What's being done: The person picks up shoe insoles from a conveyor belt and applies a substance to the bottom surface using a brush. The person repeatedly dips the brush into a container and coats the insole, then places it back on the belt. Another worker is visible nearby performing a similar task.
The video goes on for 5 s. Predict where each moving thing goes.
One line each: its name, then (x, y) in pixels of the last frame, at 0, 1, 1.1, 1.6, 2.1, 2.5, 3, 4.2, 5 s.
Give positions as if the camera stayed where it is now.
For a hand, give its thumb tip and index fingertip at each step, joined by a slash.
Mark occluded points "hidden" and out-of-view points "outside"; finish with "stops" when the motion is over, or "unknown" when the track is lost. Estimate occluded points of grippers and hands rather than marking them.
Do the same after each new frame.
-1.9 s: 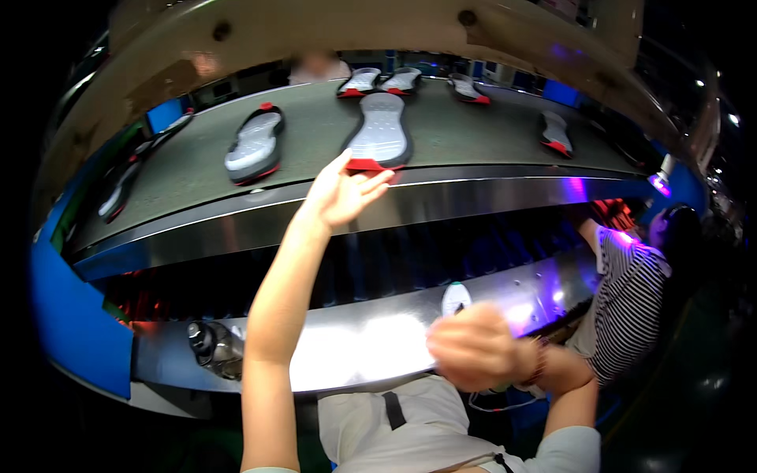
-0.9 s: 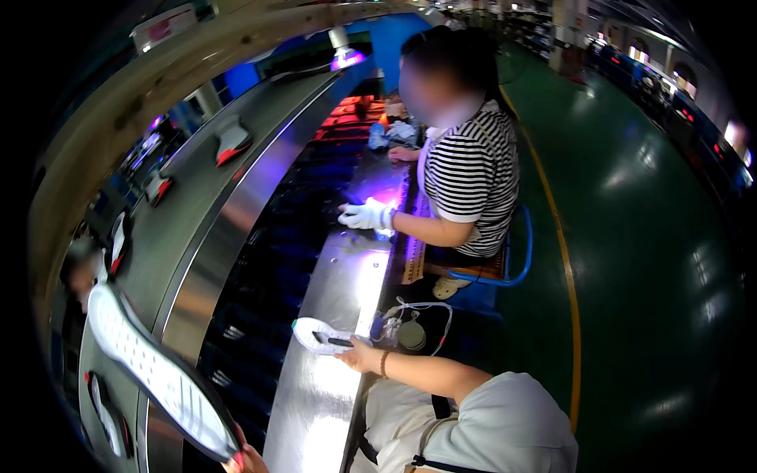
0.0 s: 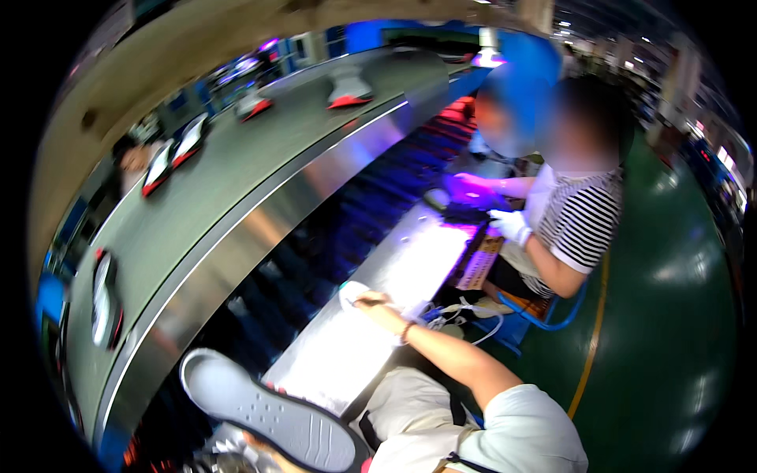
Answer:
gray shoe sole with black rim and red toe: (272, 416) (315, 379) (318, 380) (322, 375) (316, 386) (315, 387) (297, 385) (258, 376) (243, 373)
black-handled glue brush with tube: (373, 302) (287, 341) (286, 342) (283, 355) (304, 352) (302, 341) (317, 371) (343, 372) (355, 357)
left hand: (238, 424)/(244, 386) (267, 395)/(293, 358) (268, 395)/(292, 358) (267, 385)/(292, 349) (256, 395)/(271, 362) (252, 393)/(265, 363) (241, 400)/(250, 359) (201, 408)/(208, 349) (196, 412)/(191, 372)
right hand: (358, 307)/(359, 306) (292, 340)/(284, 332) (291, 340)/(282, 332) (290, 359)/(280, 352) (308, 368)/(296, 361) (301, 371)/(290, 363) (317, 397)/(303, 392) (353, 390)/(340, 387) (379, 367)/(365, 364)

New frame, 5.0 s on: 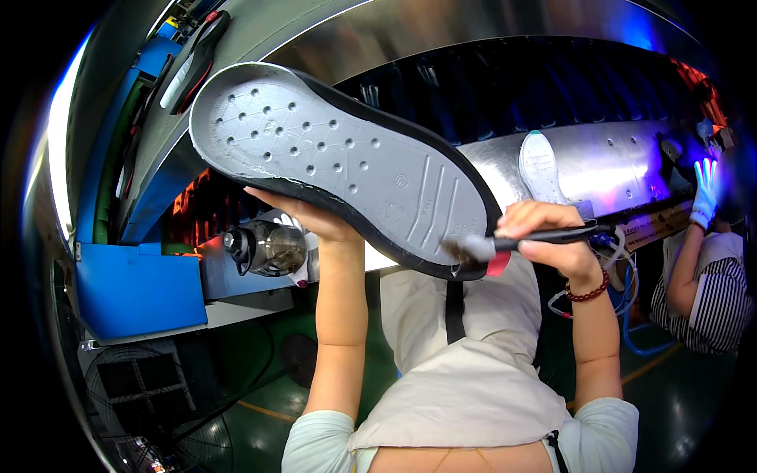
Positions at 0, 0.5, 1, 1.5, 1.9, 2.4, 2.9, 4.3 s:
gray shoe sole with black rim and red toe: (345, 166) (348, 136) (365, 122) (378, 108) (398, 109) (416, 107) (427, 115) (470, 208)
black-handled glue brush with tube: (518, 241) (503, 241) (462, 277) (469, 252) (458, 287) (465, 259) (479, 232) (518, 236)
left hand: (255, 195)/(278, 143) (248, 171)/(311, 105) (306, 233)/(348, 174) (308, 205)/(363, 154) (316, 216)/(367, 168) (318, 191)/(371, 149) (324, 241)/(381, 168) (382, 231)/(419, 231)
right hand: (523, 266)/(513, 250) (514, 251)/(497, 232) (470, 291)/(458, 269) (474, 264)/(463, 246) (469, 295)/(457, 276) (480, 278)/(463, 262) (486, 244)/(473, 225) (519, 256)/(500, 254)

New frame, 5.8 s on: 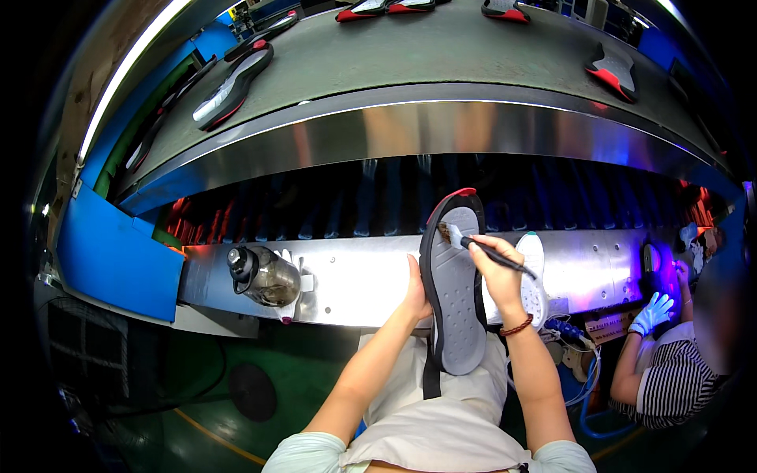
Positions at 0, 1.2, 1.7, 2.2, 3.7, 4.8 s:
gray shoe sole with black rim and red toe: (455, 281) (446, 291) (435, 271) (399, 246) (378, 216) (462, 300)
black-handled glue brush with tube: (479, 247) (452, 311) (472, 290) (473, 342) (498, 322) (490, 345)
left hand: (404, 255)/(454, 253) (379, 277)/(441, 266) (361, 264)/(422, 241) (322, 252)/(377, 210) (313, 257)/(368, 208) (430, 294)/(445, 303)
right hand: (471, 250)/(472, 240) (449, 307)/(446, 294) (464, 313)/(460, 296) (472, 341)/(465, 330) (503, 333)/(497, 316) (490, 356)/(473, 354)

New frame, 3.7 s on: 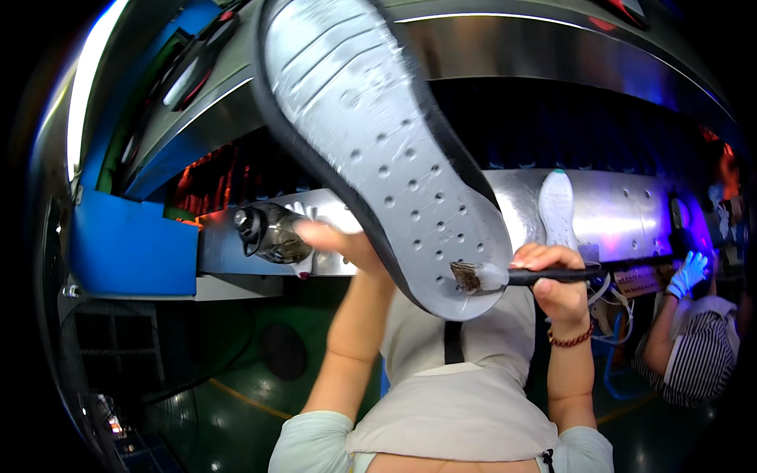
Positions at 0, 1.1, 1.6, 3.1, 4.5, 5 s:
gray shoe sole with black rim and red toe: (384, 154) (485, 248) (466, 262) (456, 247) (478, 114) outside
black-handled glue brush with tube: (526, 276) (516, 302) (533, 313) (572, 267) (603, 249) (587, 254)
left hand: (313, 206)/(374, 147) (448, 241)/(467, 250) (399, 245)/(422, 254) (387, 235)/(419, 241) (343, 156)/(399, 138) outside/(413, 10)
right hand: (532, 289)/(526, 268) (516, 315)/(497, 312) (536, 314)/(522, 313) (565, 282)/(556, 263) (610, 257)/(610, 247) (592, 256)/(591, 249)

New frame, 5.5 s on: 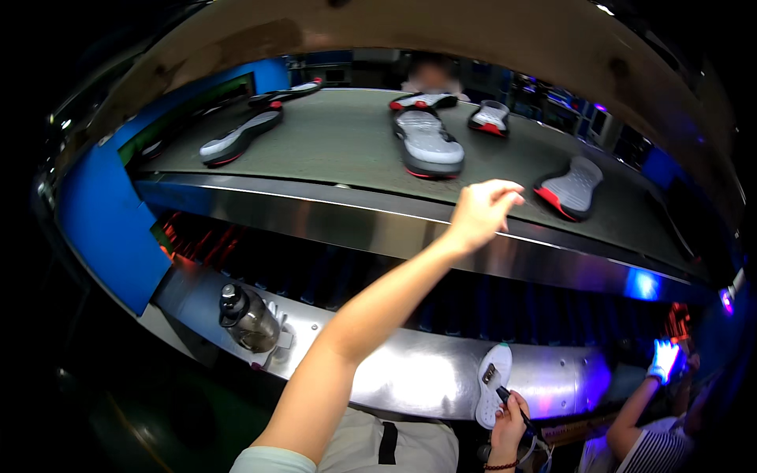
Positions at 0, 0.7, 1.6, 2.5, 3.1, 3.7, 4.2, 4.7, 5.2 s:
black-handled glue brush with tube: (506, 396) (504, 392) (493, 396) (492, 397) (492, 401) (489, 402) (486, 401) (492, 401) (497, 405)
left hand: (516, 196)/(519, 191) (533, 193)/(523, 205) (529, 192)/(510, 207) (480, 150)/(484, 186) (497, 169)/(497, 160) (503, 184)/(500, 163) (503, 188)/(501, 169) (517, 198)/(510, 177) (512, 202)/(515, 176)
right hand: (513, 398)/(513, 393) (511, 391)/(508, 386) (494, 393)/(493, 389) (492, 395)/(490, 390) (492, 398)/(489, 394) (488, 398)/(484, 394) (485, 397)/(482, 393) (491, 399)/(488, 394) (498, 402)/(498, 398)

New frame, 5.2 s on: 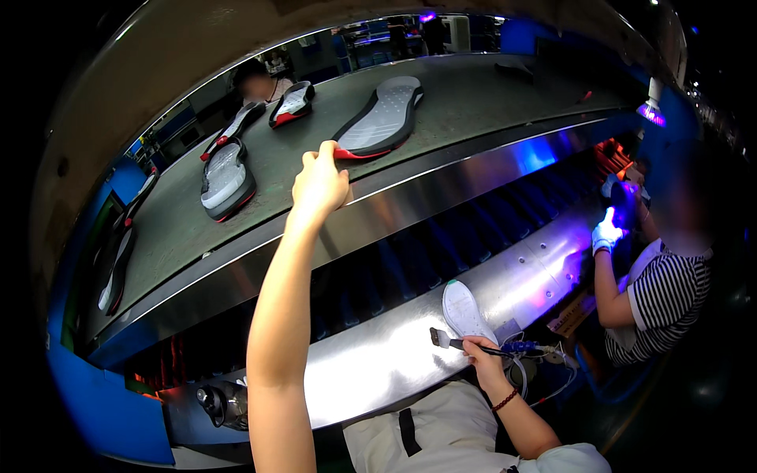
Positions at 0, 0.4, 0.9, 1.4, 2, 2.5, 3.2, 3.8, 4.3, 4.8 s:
black-handled glue brush with tube: (467, 346) (487, 340) (498, 332) (493, 324) (410, 340) (399, 325) (413, 390) (395, 373) (418, 392) (423, 393)
gray shoe sole with black rim and red toe: (381, 118) (388, 145) (390, 225) (343, 329) (379, 368) (390, 366) (352, 367) (370, 368) (343, 358) (328, 351)
left hand: (344, 174)/(333, 148) (391, 211)/(387, 197) (374, 324)/(390, 281) (322, 409)/(357, 359) (328, 371)/(367, 335) (333, 362)/(372, 328) (297, 361)/(332, 328) (305, 365)/(352, 323) (282, 364)/(336, 309) (264, 364)/(307, 300)
right hand: (465, 343)/(464, 339) (492, 338)/(490, 334) (503, 331)/(502, 325) (495, 328)/(495, 317) (415, 343)/(407, 329) (397, 328)/(390, 317) (418, 397)/(406, 389) (402, 379)/(390, 371) (425, 402)/(413, 395) (432, 396)/(425, 391)

